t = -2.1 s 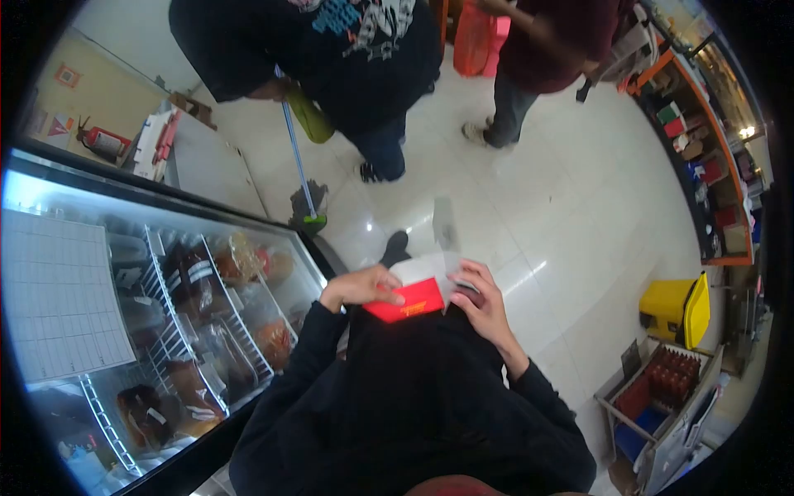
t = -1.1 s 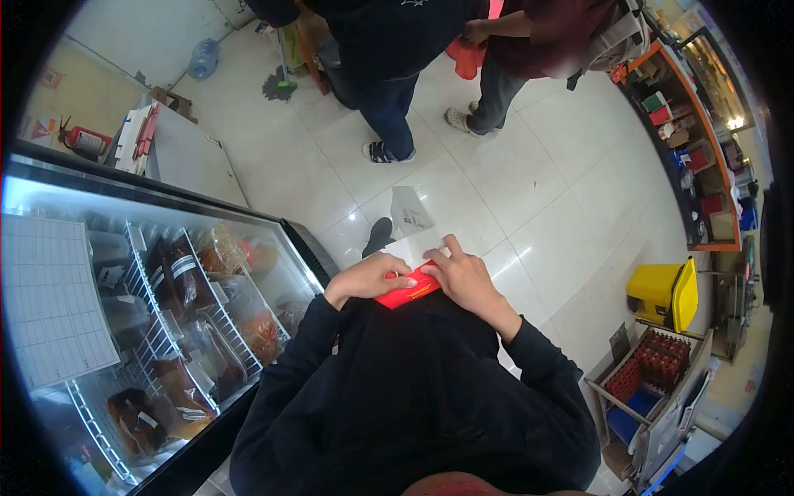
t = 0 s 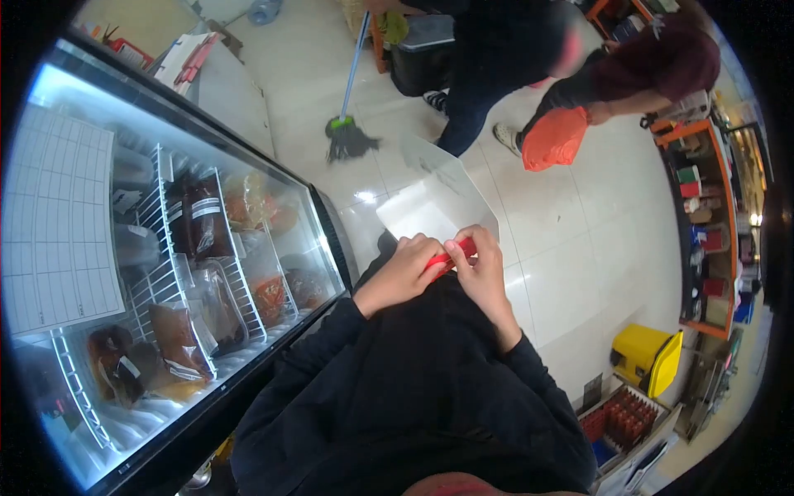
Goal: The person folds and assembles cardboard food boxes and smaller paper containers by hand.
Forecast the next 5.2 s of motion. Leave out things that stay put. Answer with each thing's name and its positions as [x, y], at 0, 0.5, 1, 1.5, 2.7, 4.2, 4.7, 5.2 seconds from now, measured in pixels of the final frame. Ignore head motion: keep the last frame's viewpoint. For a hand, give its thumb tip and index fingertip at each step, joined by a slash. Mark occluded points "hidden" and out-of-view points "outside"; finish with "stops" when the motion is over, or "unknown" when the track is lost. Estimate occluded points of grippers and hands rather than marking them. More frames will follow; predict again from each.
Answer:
red and white cardboard food box: [434, 217] [395, 199] [328, 178] [276, 81] [109, 123] [114, 119] stops
red and white cardboard food box: [181, 57] [181, 57] [181, 57] [181, 57] [181, 57] [171, 67] [171, 63] [165, 27]
left hand: [441, 268]/[443, 256] [387, 213]/[362, 186] [290, 201]/[296, 199] [284, 196]/[271, 195] [280, 191]/[275, 191] [276, 178]/[276, 182] [276, 175]/[276, 178] [279, 169]/[277, 171]
right hand: [453, 244]/[458, 239] [445, 209]/[440, 196] [380, 163]/[385, 150] [309, 82]/[316, 80] [124, 121]/[131, 100] [192, 55]/[194, 50] [182, 52]/[188, 48] [196, 27]/[191, 22]

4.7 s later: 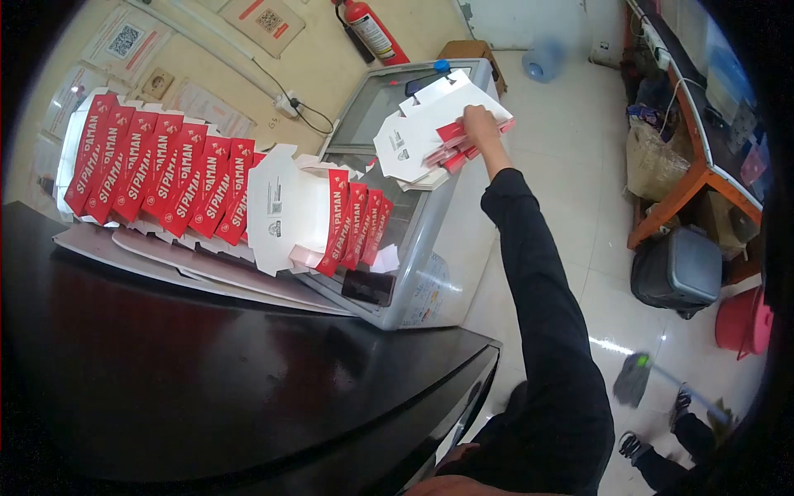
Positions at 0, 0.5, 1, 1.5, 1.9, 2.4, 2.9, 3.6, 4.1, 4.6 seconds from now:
red and white cardboard food box: [434, 128] [464, 124] [553, 433] outside outside outside outside outside outside hidden
left hand: [475, 451]/[474, 436] [482, 454]/[480, 438] [514, 479]/[524, 466] outside outside outside outside outside outside unknown
right hand: [457, 120]/[468, 117] [523, 172]/[522, 160] [545, 459]/[545, 454] outside outside outside outside outside outside unknown

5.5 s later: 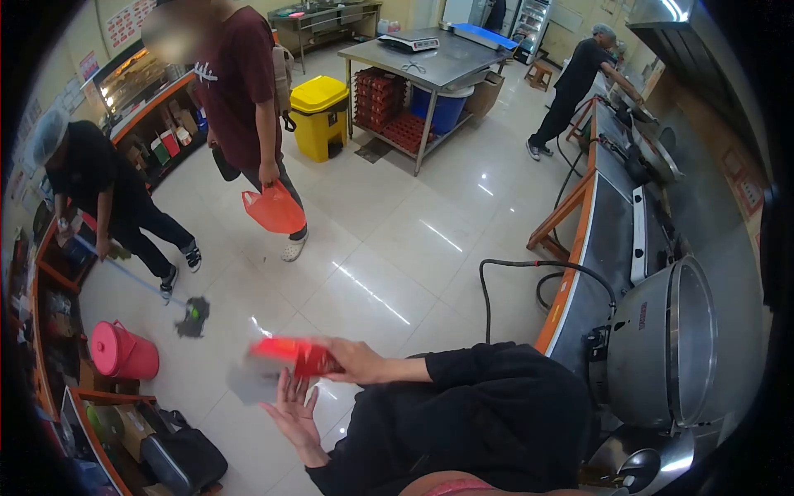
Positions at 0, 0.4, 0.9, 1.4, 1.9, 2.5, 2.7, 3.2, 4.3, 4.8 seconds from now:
red and white cardboard food box: [288, 361] [336, 399] [382, 417] [403, 422] [409, 416] [403, 415] [405, 418] [398, 408] [381, 421] [364, 412]
left hand: [276, 398]/[284, 373] [345, 411]/[344, 403] [380, 423]/[388, 421] [400, 430]/[405, 429] [406, 426]/[408, 424] [402, 423]/[403, 424] [399, 424]/[401, 427] [399, 416]/[405, 416] [383, 422]/[389, 422] [365, 414]/[357, 409]
right hand: [330, 378]/[313, 337] [349, 394]/[329, 376] [389, 406]/[368, 400] [601, 190]/[621, 188] [624, 176]/[632, 164] [545, 196]/[555, 181] [402, 401]/[386, 400] [392, 396]/[371, 394] [383, 409]/[369, 404] [367, 398]/[364, 386]

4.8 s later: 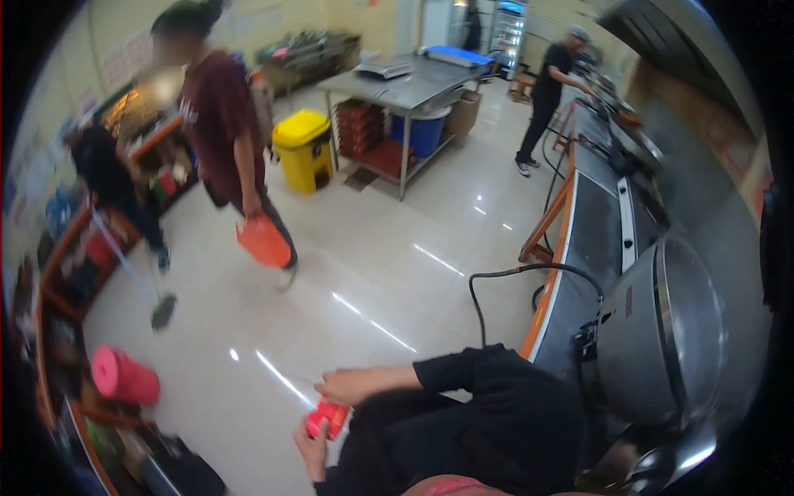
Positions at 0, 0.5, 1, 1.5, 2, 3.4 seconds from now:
red and white cardboard food box: [325, 418] [311, 406] [224, 453] [250, 435] [267, 423] outside
left hand: [325, 418]/[319, 415] [317, 414]/[316, 414] [237, 456]/[239, 455] [255, 438]/[261, 440] [272, 425]/[276, 427] outside
right hand: [327, 403]/[326, 392] [316, 400]/[314, 391] [367, 427]/[357, 426] [359, 392]/[348, 391] [342, 379]/[330, 374] outside

